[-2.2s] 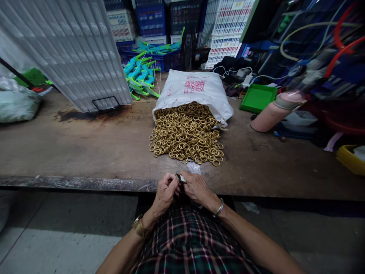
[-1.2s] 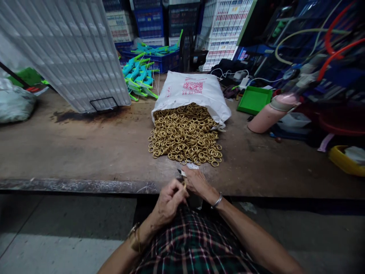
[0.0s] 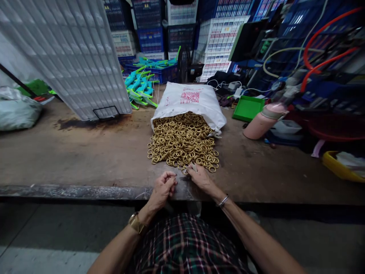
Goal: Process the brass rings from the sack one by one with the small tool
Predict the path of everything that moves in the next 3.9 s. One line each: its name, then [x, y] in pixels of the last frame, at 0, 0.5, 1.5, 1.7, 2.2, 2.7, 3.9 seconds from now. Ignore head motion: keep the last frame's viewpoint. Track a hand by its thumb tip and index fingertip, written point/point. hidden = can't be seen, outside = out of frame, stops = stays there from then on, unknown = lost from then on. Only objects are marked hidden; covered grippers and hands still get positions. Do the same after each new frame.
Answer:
small white-handled tool: [193, 167] [191, 173] [181, 183] [180, 183] [185, 171] [183, 169] [183, 175]
brass ring: [185, 171] [184, 184] [177, 183] [176, 183] [177, 184] hidden hidden
brass ring: hidden hidden hidden hidden hidden [180, 168] [176, 179]
left hand: [177, 177]/[176, 176] [182, 185]/[185, 184] [178, 180]/[178, 185] [176, 180]/[176, 186] [177, 183]/[181, 192] [169, 181]/[170, 183] [175, 179]/[175, 186]
right hand: [188, 168]/[189, 173] [182, 176]/[184, 177] [185, 185]/[181, 186] [185, 187]/[179, 187] [187, 173]/[185, 171] [184, 170]/[184, 169] [177, 174]/[178, 180]

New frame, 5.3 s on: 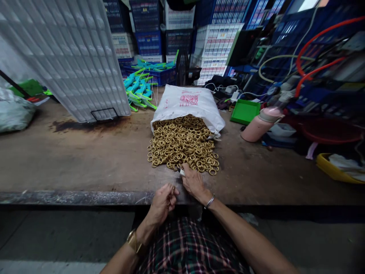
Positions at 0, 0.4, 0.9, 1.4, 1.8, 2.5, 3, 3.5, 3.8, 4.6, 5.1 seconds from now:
small white-handled tool: [182, 172] [180, 169] [185, 175] [180, 179] [183, 177] [180, 183] [176, 185] [177, 172] [176, 172] [183, 178] [180, 177]
brass ring: hidden [176, 169] [173, 176] [171, 182] [174, 183] [175, 182] [173, 184] [170, 188] hidden hidden hidden
left hand: [173, 185]/[177, 195] [168, 182]/[170, 186] [172, 181]/[173, 180] [173, 184]/[173, 188] [173, 184]/[175, 187] [175, 182]/[174, 188] [174, 183]/[173, 189] [169, 186]/[171, 193] [164, 185]/[165, 186] [171, 181]/[172, 183] [174, 185]/[174, 189]
right hand: [185, 175]/[182, 170] [184, 171]/[182, 170] [175, 176]/[177, 177] [174, 178]/[173, 180] [175, 177]/[175, 183] [182, 185]/[177, 186] [180, 190]/[175, 187] [179, 175]/[178, 172] [180, 174]/[177, 172] [174, 181]/[177, 188] [174, 180]/[178, 185]

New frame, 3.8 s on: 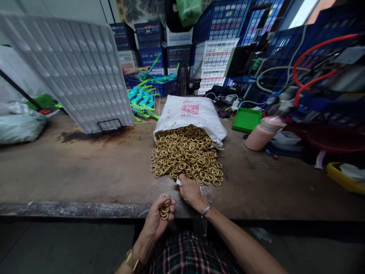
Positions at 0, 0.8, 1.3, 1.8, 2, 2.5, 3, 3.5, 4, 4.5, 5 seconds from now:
small white-handled tool: [179, 182] [186, 189] [183, 188] [181, 195] [179, 197] [179, 194] [183, 180] [186, 186] [186, 188] [182, 189] [182, 189]
brass ring: hidden hidden hidden hidden hidden hidden hidden [182, 185] [181, 191] [175, 195] [174, 196]
left hand: [167, 196]/[168, 198] [174, 192]/[175, 194] [177, 196]/[177, 201] [174, 195]/[175, 200] [175, 195]/[174, 200] [177, 200]/[176, 207] [167, 195]/[169, 200] [166, 195]/[167, 199] [172, 192]/[172, 195] [175, 195]/[176, 199] [173, 196]/[174, 201]
right hand: [183, 185]/[180, 182] [177, 192]/[180, 200] [177, 192]/[181, 197] [182, 198]/[179, 199] [183, 203]/[177, 200] [183, 199]/[179, 196] [187, 182]/[184, 179] [186, 188]/[184, 183] [184, 190]/[183, 188] [175, 190]/[178, 197] [176, 190]/[177, 196]

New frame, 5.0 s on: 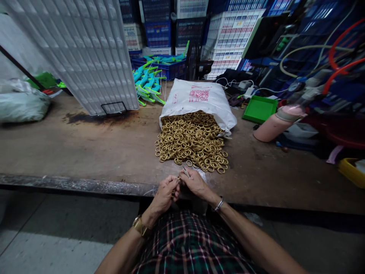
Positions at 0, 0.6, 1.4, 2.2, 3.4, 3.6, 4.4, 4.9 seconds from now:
small white-handled tool: [186, 173] [181, 180] [188, 165] [188, 174] [186, 172] [186, 174] [181, 181] [180, 166]
brass ring: hidden hidden hidden [180, 177] [178, 179] [178, 178] [177, 179] [173, 182]
left hand: [179, 179]/[178, 184] [176, 178]/[176, 184] [173, 179]/[175, 185] [177, 175]/[178, 179] [178, 178]/[178, 183] [178, 178]/[178, 182] [178, 180]/[177, 186] [171, 175]/[175, 182]
right hand: [180, 173]/[182, 179] [185, 186]/[179, 183] [191, 167]/[190, 164] [184, 175]/[181, 175] [180, 174]/[179, 179] [181, 174]/[180, 179] [183, 184]/[178, 186] [181, 168]/[180, 164]

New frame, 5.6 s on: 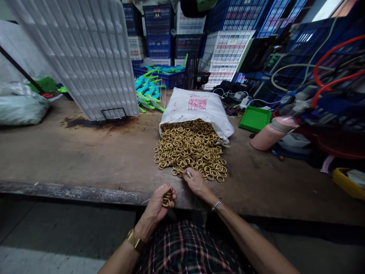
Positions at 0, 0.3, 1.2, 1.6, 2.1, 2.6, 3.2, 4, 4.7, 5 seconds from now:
small white-handled tool: [189, 174] [189, 176] [186, 177] [184, 175] [183, 175] [184, 175] [178, 183] [177, 183] [182, 177] [182, 179]
bunch of brass rings: [167, 199] [171, 198] hidden hidden hidden [169, 197] hidden hidden [165, 193] [163, 193]
brass ring: [183, 173] [182, 178] [178, 179] [176, 181] [176, 183] [176, 183] [174, 182] [172, 183] [172, 181] [172, 184]
left hand: [171, 184]/[171, 190] [176, 181]/[175, 184] [176, 177]/[176, 176] [175, 178]/[176, 180] [177, 181]/[176, 184] [174, 181]/[174, 186] [173, 180]/[173, 185] [173, 183]/[172, 189] [168, 177]/[169, 183] [166, 178]/[165, 183]
right hand: [184, 173]/[185, 178] [187, 176]/[186, 179] [181, 177]/[182, 181] [177, 175]/[180, 184] [176, 176]/[177, 180] [177, 176]/[178, 181] [182, 187]/[177, 185] [181, 187]/[176, 186] [174, 179]/[174, 184] [177, 182]/[177, 186]

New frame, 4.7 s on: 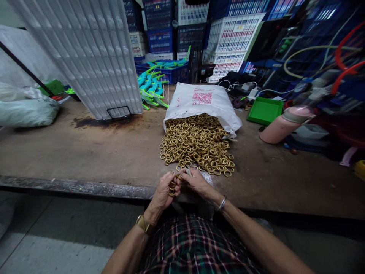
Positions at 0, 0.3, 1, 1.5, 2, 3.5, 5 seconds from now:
small white-handled tool: [189, 172] [188, 174] [186, 174] [185, 173] [184, 172] [181, 176] [179, 176]
right hand: [180, 174]/[180, 179] [184, 177]/[183, 181] [179, 177]/[179, 181] [180, 175]/[179, 179] [176, 173]/[174, 169] [184, 178]/[180, 178] [183, 178]/[179, 176]

